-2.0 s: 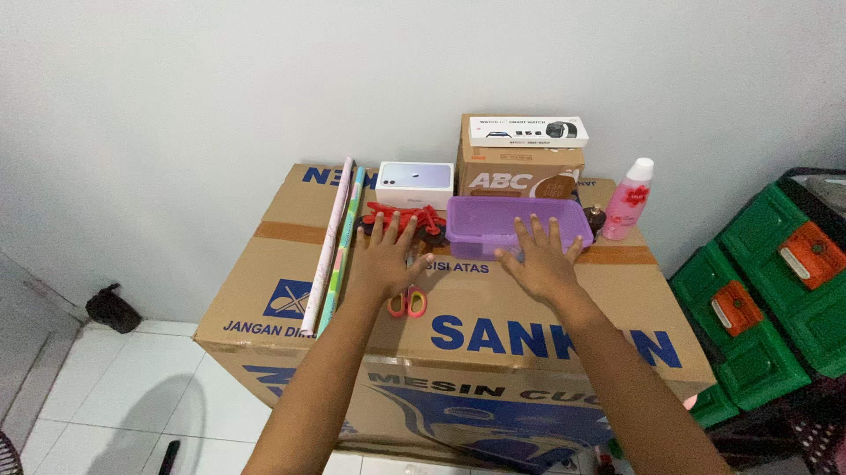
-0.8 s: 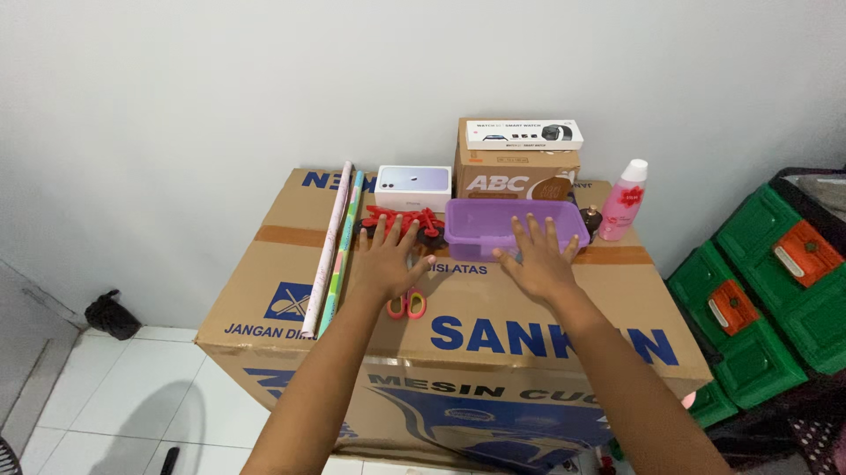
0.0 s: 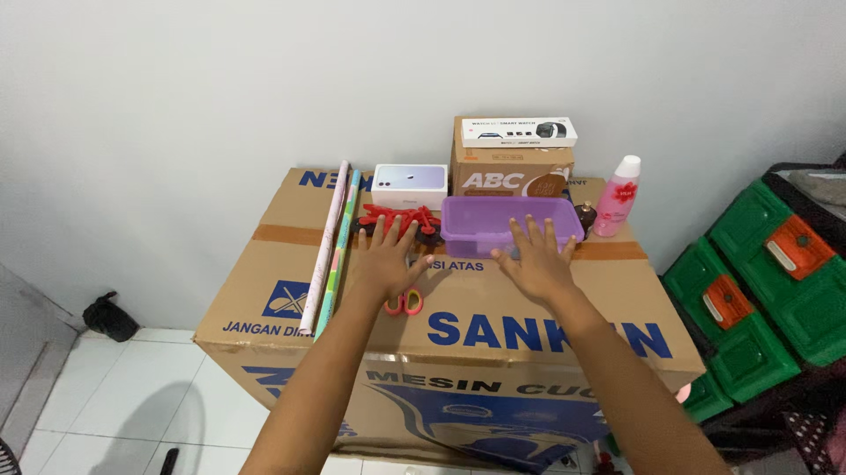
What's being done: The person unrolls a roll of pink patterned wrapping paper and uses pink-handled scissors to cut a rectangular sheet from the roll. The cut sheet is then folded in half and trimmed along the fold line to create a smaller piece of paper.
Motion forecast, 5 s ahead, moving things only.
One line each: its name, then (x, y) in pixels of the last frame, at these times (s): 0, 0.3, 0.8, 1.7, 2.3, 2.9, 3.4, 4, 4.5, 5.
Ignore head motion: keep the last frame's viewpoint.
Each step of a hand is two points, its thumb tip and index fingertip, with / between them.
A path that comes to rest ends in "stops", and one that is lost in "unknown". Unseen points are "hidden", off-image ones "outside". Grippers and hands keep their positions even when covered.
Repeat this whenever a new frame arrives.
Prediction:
pink patterned wrapping paper roll: (325, 243) (325, 243) (325, 243) (325, 243) (298, 244) (272, 234) (248, 192) (257, 170) (197, 187) (216, 184)
pink-handled scissors: (403, 292) (403, 292) (403, 292) (403, 292) (397, 274) (400, 279) (334, 255) (315, 216) (303, 233) (312, 229)
left hand: (433, 258)/(412, 219) (433, 259)/(411, 221) (431, 257)/(409, 218) (358, 284)/(330, 257) (321, 293)/(311, 281) (304, 282)/(304, 272) (312, 269)/(304, 248) (341, 294)/(347, 268) (314, 242)/(287, 218) (319, 231)/(309, 218)
right hand: (492, 254)/(513, 220) (492, 255)/(513, 222) (494, 251)/(512, 214) (430, 284)/(424, 246) (403, 298)/(409, 288) (425, 291)/(436, 283) (369, 269)/(350, 274) (325, 247)/(337, 217) (325, 265)/(332, 231) (336, 261)/(345, 225)

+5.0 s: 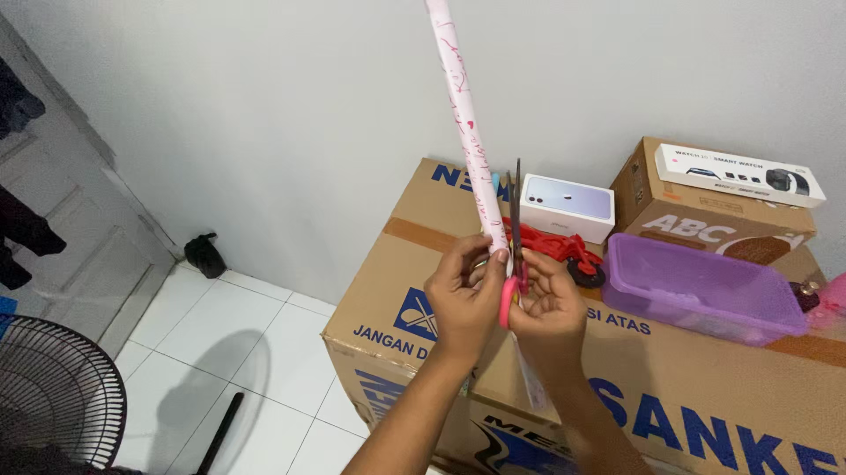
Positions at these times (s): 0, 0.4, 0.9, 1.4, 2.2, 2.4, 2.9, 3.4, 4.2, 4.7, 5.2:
pink patterned wrapping paper roll: (490, 218) (494, 223) (476, 232) (475, 254) (531, 277) (534, 283) (546, 278) (552, 282) (494, 281) (463, 259) (452, 247)
pink-handled scissors: (513, 261) (518, 266) (537, 269) (531, 318) (544, 331) (546, 330) (547, 321) (545, 319) (524, 308) (564, 314) (551, 352)
left hand: (500, 256)/(490, 237) (503, 261)/(480, 228) (488, 265)/(459, 230) (484, 289)/(470, 257) (529, 315)/(518, 265) (533, 320)/(525, 270) (535, 330)/(532, 269) (537, 336)/(539, 279) (498, 318)/(481, 261) (484, 301)/(450, 246) (474, 273)/(436, 235)
right hand: (503, 290)/(522, 251) (507, 297)/(522, 257) (532, 306)/(544, 273) (546, 332)/(545, 309) (539, 307)/(537, 291) (544, 315)/(543, 304) (539, 327)/(539, 308) (540, 322)/(538, 312) (540, 324)/(542, 302) (563, 329)/(555, 340) (557, 379)/(567, 356)

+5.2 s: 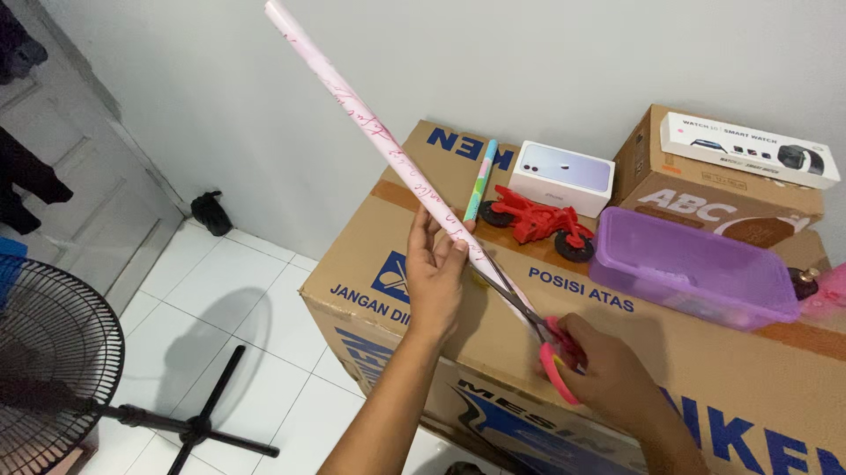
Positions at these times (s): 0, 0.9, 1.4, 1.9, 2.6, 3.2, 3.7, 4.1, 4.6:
left hand: (462, 242)/(427, 202) (467, 245)/(440, 202) (474, 247)/(445, 202) (471, 246)/(443, 202) (476, 251)/(446, 206) (478, 254)/(453, 209) (479, 256)/(454, 212) (479, 258)/(455, 211) (479, 258)/(461, 210)
right hand: (541, 352)/(554, 330) (536, 363)/(549, 330) (537, 357)/(557, 328) (523, 362)/(560, 341) (522, 366)/(553, 341) (515, 361)/(548, 340) (530, 355)/(549, 344) stops

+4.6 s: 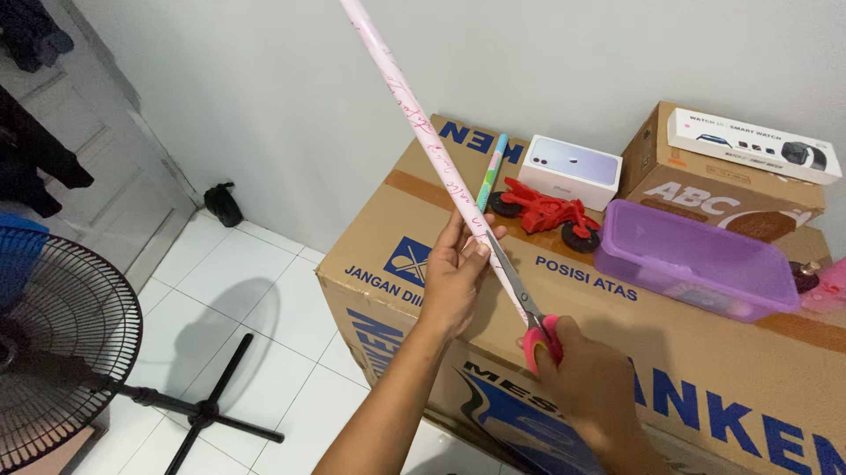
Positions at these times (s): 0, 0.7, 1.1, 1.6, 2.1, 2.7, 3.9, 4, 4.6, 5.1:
pink-handled scissors: (531, 313) (525, 315) (525, 316) (520, 316) (518, 314) (521, 310) (517, 309) (516, 306) stops
right hand: (532, 342)/(553, 333) (527, 354)/(545, 336) (527, 355)/(547, 344) (520, 353)/(541, 338) (515, 347)/(536, 334) (519, 339)/(539, 330) (512, 336)/(534, 331) (515, 335)/(533, 331) (507, 341)/(531, 338) (499, 332)/(529, 337)

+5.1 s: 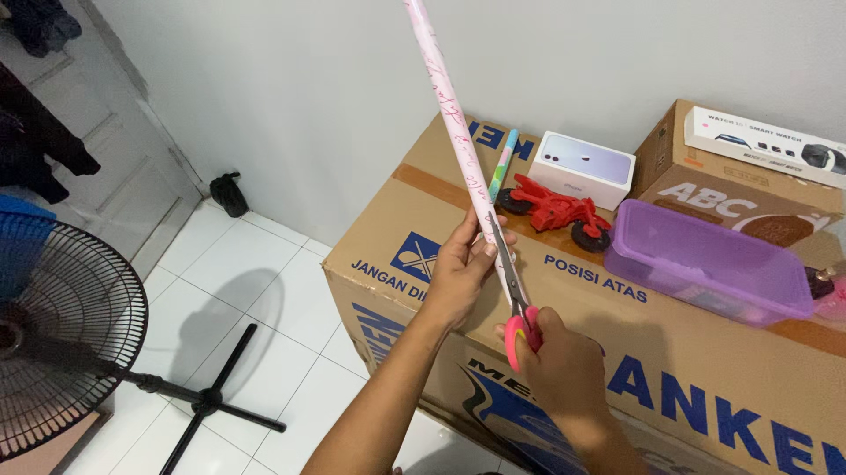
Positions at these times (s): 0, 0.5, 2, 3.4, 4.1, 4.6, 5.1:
pink patterned wrapping paper roll: (480, 197) (480, 205) (469, 241) (538, 264) (571, 279) (555, 297) (520, 323)
pink-handled scissors: (517, 301) (524, 302) (561, 279) hidden (566, 278) (566, 278) (549, 272)
left hand: (495, 248)/(488, 203) (495, 251)/(492, 207) (472, 252)/(465, 214) (545, 305)/(541, 257) (563, 345)/(562, 284) (560, 292)/(551, 248) (504, 243)/(505, 229)
right hand: (505, 328)/(535, 334) (521, 332)/(539, 325) (565, 290)/(587, 293) (546, 279)/(536, 277) (598, 220)/(592, 210) (576, 204)/(574, 205) (564, 275)/(568, 279)

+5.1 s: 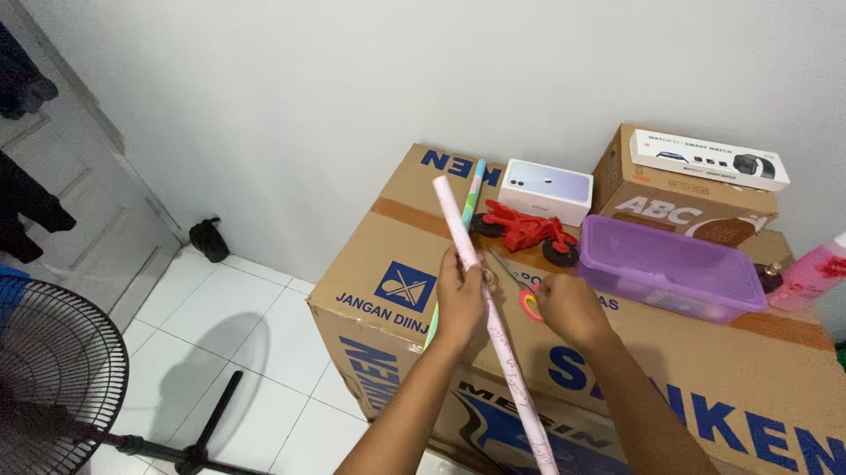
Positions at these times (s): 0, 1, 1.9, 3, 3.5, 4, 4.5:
pink patterned wrapping paper roll: (500, 340) (507, 349) (519, 336) (521, 331) (525, 342) (526, 345) (523, 353)
pink-handled scissors: (524, 289) (540, 297) (520, 307) (510, 294) (505, 304) (499, 313) (491, 320)
left hand: (478, 265)/(478, 252) (492, 287)/(487, 273) (497, 273)/(483, 246) (508, 291)/(510, 259) (465, 251)/(482, 238) (462, 239)/(476, 234) (449, 244)/(461, 236)
right hand: (537, 291)/(542, 294) (554, 320)/(542, 339) (528, 343)/(544, 348) (514, 327)/(539, 335) (508, 335)/(531, 341) (498, 344)/(519, 344) (488, 355)/(510, 349)

